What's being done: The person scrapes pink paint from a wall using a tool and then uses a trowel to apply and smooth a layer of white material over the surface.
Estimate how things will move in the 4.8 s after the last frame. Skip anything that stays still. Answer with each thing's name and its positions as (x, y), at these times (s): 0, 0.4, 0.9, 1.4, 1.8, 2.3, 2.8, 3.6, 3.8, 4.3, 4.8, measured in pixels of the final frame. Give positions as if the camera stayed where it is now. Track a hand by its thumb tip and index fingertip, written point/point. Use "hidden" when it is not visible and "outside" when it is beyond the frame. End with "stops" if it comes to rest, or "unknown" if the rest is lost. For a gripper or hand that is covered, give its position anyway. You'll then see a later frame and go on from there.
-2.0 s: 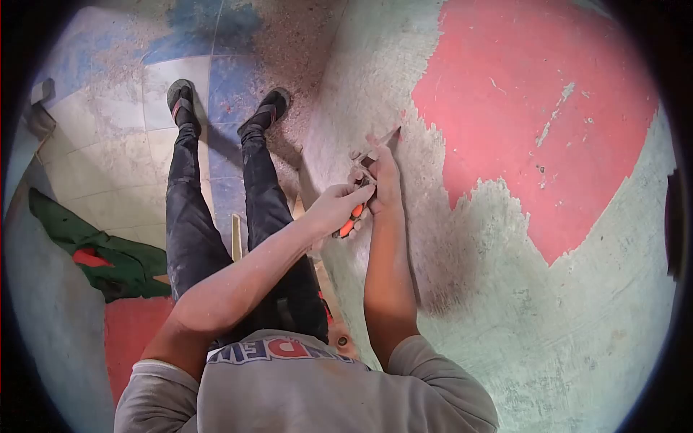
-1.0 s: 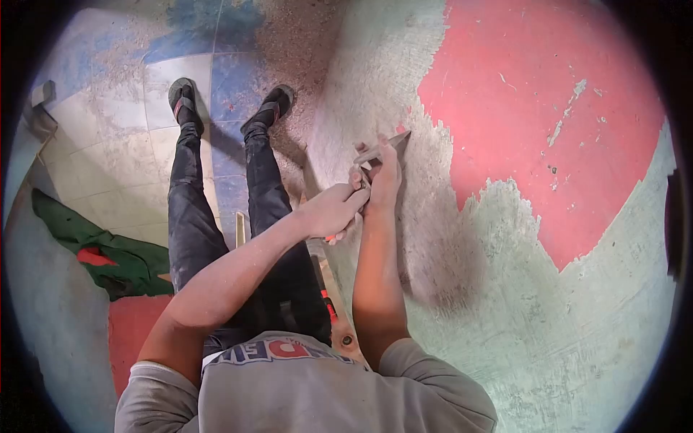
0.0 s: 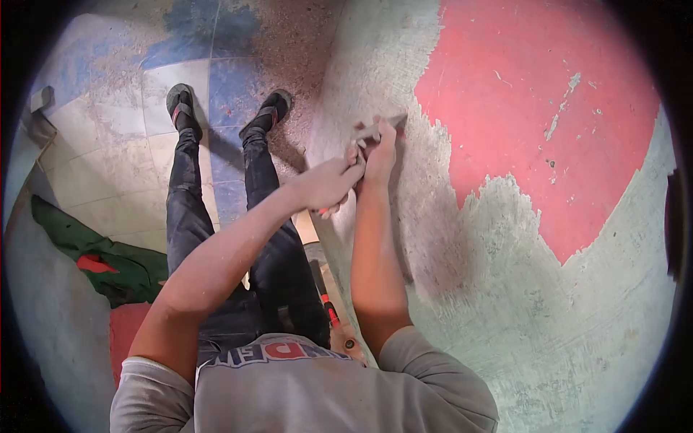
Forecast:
paint scraper with orange and black handle: (362, 153) (362, 159) (364, 147) (363, 149) (365, 160) (367, 153) (359, 170) (366, 162) (368, 180) (362, 165) (365, 188)
left hand: (364, 170)/(348, 193) (365, 172)/(350, 193) (367, 162)/(350, 186) (367, 167)/(349, 192) (371, 175)/(352, 203) (372, 170)/(359, 191) (363, 191)/(351, 214) (372, 180)/(361, 203) (372, 189)/(361, 211) (371, 185)/(358, 208) (374, 197)/(361, 221)
right hand: (386, 123)/(364, 124) (386, 123)/(370, 123) (387, 116)/(373, 116) (390, 119)/(367, 125) (394, 124)/(373, 128) (390, 115)/(371, 124) (384, 140)/(365, 148) (382, 131)/(369, 135) (386, 139)/(368, 149) (384, 134)/(364, 145) (389, 145)/(368, 156)

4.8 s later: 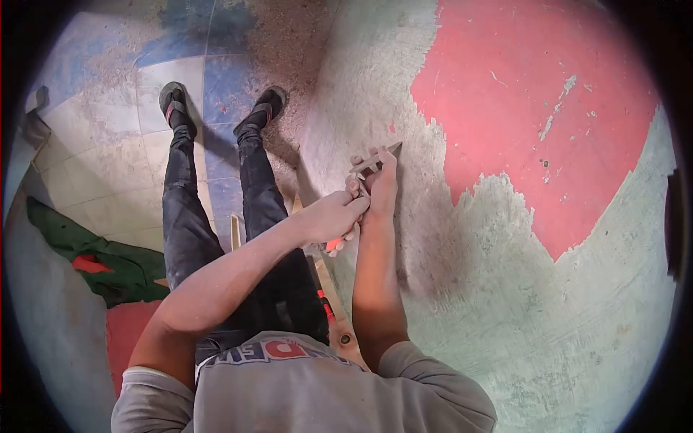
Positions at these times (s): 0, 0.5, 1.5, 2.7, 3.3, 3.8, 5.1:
paint scraper with orange and black handle: (362, 185) (359, 158) (360, 181) (360, 172) (358, 169) (355, 165) (361, 168)
left hand: (370, 194)/(357, 218) (365, 172)/(356, 194) (366, 187)/(353, 208) (368, 185)/(362, 203) (365, 181)/(358, 198) (362, 180)/(355, 198) (368, 182)/(362, 198)
right hand: (385, 143)/(364, 154) (378, 126)/(358, 139) (376, 140)/(363, 145) (376, 137)/(363, 142) (373, 134)/(361, 141) stops

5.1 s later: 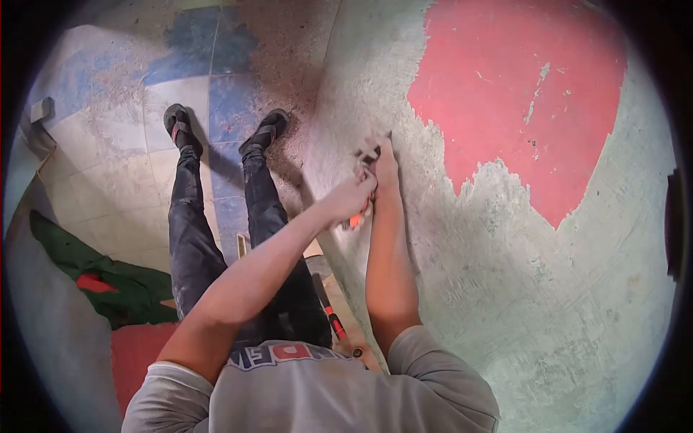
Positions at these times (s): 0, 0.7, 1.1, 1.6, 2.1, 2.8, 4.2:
paint scraper with orange and black handle: (368, 170) (380, 171) (380, 167) (387, 196) (386, 172) (402, 232) (34, 209)
left hand: (376, 181)/(371, 198) (388, 187)/(379, 207) (391, 186)/(379, 207) (399, 199)/(381, 219) (393, 185)/(380, 201) (407, 241)/(395, 255) (32, 190)/(38, 186)
right hand: (379, 138)/(366, 142) (395, 137)/(377, 141) (398, 136)/(382, 139) (406, 154)/(387, 153) (404, 131)/(386, 135) (423, 183)/(398, 185) (288, 284)/(289, 280)

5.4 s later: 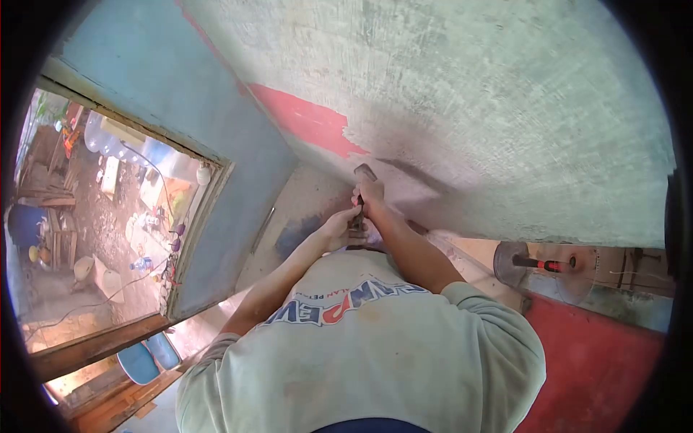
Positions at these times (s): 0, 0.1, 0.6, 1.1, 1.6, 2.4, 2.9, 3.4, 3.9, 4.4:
paint scraper with orange and black handle: (362, 198) (362, 194) (357, 179) (351, 178) (352, 177) (355, 178) (352, 180) (353, 185) (332, 179) (345, 182)
left hand: (357, 207)/(364, 219) (359, 201)/(364, 212) (349, 187)/(349, 199) (346, 185)/(345, 196) (345, 188)/(344, 200) (348, 188)/(347, 201) (346, 188)/(346, 199) (348, 190)/(351, 200) (330, 189)/(330, 190) (343, 185)/(342, 191)
right hand: (358, 172)/(361, 183) (358, 166)/(363, 178) (353, 156)/(358, 167) (349, 155)/(354, 164) (351, 155)/(355, 167) (351, 156)/(358, 165) (350, 158)/(358, 168) (350, 165)/(358, 171) (337, 166)/(338, 170) (349, 164)/(345, 169)

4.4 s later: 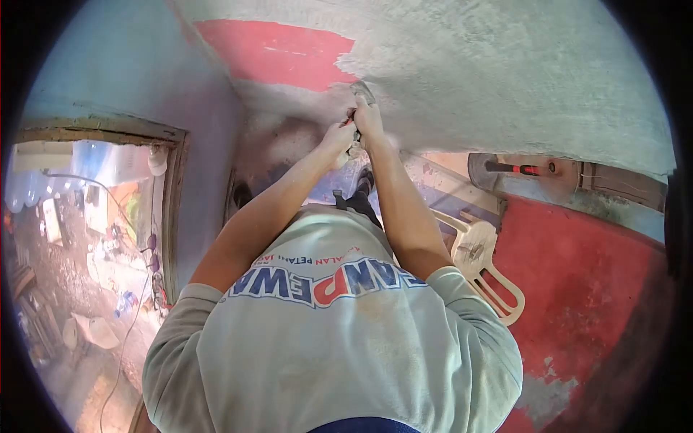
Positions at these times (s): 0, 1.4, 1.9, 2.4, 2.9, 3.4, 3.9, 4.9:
paint scraper with orange and black handle: (357, 117) (360, 110) (354, 116) (357, 116) (366, 114) (376, 116) (379, 116) (386, 119)
left hand: (360, 121)/(360, 128) (362, 116)/(364, 126) (358, 117)/(361, 126) (358, 119)/(360, 125) (367, 123)/(370, 129) (379, 124)/(382, 133) (382, 121)/(386, 132) (390, 124)/(394, 134)
right hand: (357, 95)/(350, 102) (360, 95)/(352, 103) (356, 98)/(347, 107) (360, 97)/(352, 106) (369, 97)/(364, 104) (377, 99)/(369, 109) (379, 97)/(372, 107) (387, 99)/(381, 110)

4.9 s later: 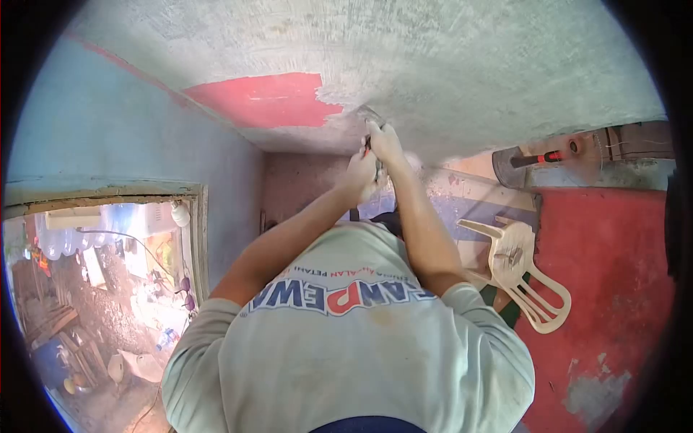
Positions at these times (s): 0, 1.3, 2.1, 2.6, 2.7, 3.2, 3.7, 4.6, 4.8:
paint scraper with orange and black handle: (371, 142) (373, 143) (344, 142) stops
left hand: (376, 147)/(382, 155) (376, 149)/(381, 154) (339, 140)/(350, 151) stops
right hand: (368, 122)/(366, 134) (370, 124)/(369, 134) (342, 127)/(336, 142) stops

